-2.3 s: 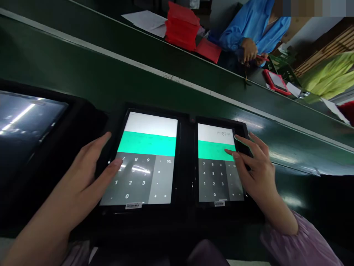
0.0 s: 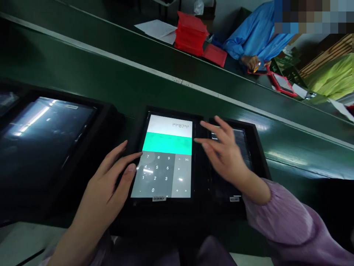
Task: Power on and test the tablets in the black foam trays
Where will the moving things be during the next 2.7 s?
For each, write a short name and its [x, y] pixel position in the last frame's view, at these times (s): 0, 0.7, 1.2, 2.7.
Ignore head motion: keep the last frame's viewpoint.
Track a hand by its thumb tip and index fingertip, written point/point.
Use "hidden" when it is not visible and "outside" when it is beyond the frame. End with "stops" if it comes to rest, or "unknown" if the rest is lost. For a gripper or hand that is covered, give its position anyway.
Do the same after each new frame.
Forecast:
left hand: [131, 160]/[138, 154] [151, 131]/[151, 126] [148, 130]/[146, 124] [150, 126]/[151, 123]
right hand: [205, 144]/[194, 142] [246, 139]/[234, 138] [234, 150]/[221, 147] [240, 141]/[228, 135]

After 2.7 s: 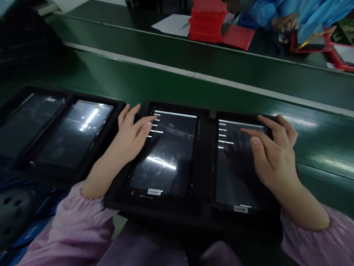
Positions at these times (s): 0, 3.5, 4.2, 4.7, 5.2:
black foam tray with two tablets: [50, 133] outside [208, 164] [171, 184] [175, 182]
left hand: [148, 121]/[154, 119] [94, 121]/[93, 118] [195, 250]/[178, 256] [121, 158]/[114, 173] [166, 166]/[158, 137]

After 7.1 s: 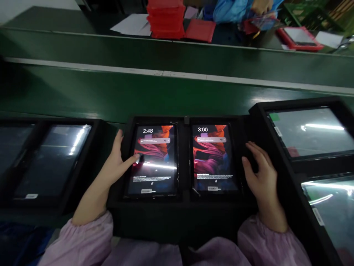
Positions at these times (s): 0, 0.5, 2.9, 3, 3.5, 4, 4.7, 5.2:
black foam tray with two tablets: [185, 161] [179, 148] stops
left hand: [140, 149]/[116, 129] [124, 132]/[112, 124] [130, 169]/[114, 144] [131, 170]/[114, 145] [128, 172]/[115, 144] [129, 170]/[115, 146] [117, 137]/[120, 131] [117, 138]/[119, 131]
right hand: [244, 157]/[242, 143] [228, 161]/[222, 157] [201, 178]/[192, 173] [199, 179]/[191, 174] [204, 176]/[192, 173] [206, 172]/[200, 170] [219, 142]/[213, 140] [219, 144]/[213, 144]

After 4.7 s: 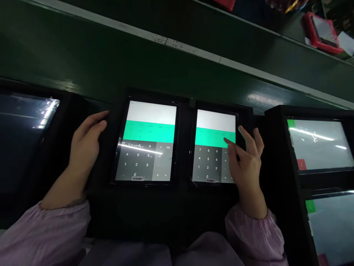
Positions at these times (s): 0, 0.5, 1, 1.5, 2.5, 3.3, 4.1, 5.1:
left hand: [107, 123]/[110, 114] [107, 124]/[108, 114] [109, 124]/[108, 114] [110, 126]/[108, 117] [110, 126]/[109, 117] [117, 119]/[117, 105] [126, 139]/[120, 108] [128, 138]/[119, 108]
right hand: [230, 145]/[222, 140] [231, 147]/[221, 145] [218, 151]/[208, 146] [238, 145]/[229, 141] [235, 145]/[225, 141] [197, 146]/[189, 141] [165, 139]/[158, 135] [164, 135]/[160, 132]

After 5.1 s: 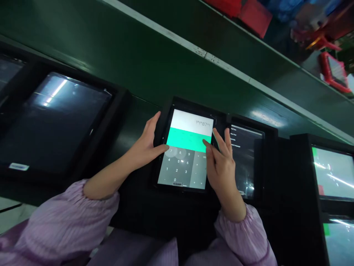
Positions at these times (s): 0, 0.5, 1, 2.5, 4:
right hand: [207, 147]/[197, 142] [278, 165]/[271, 151] [280, 170]/[277, 162] [240, 164]/[230, 157] [263, 156]/[248, 151]

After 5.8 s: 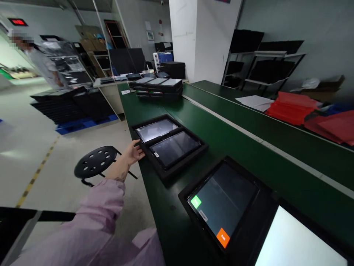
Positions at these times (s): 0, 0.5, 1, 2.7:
black foam tray with two tablets: hidden hidden [240, 214] [241, 222]

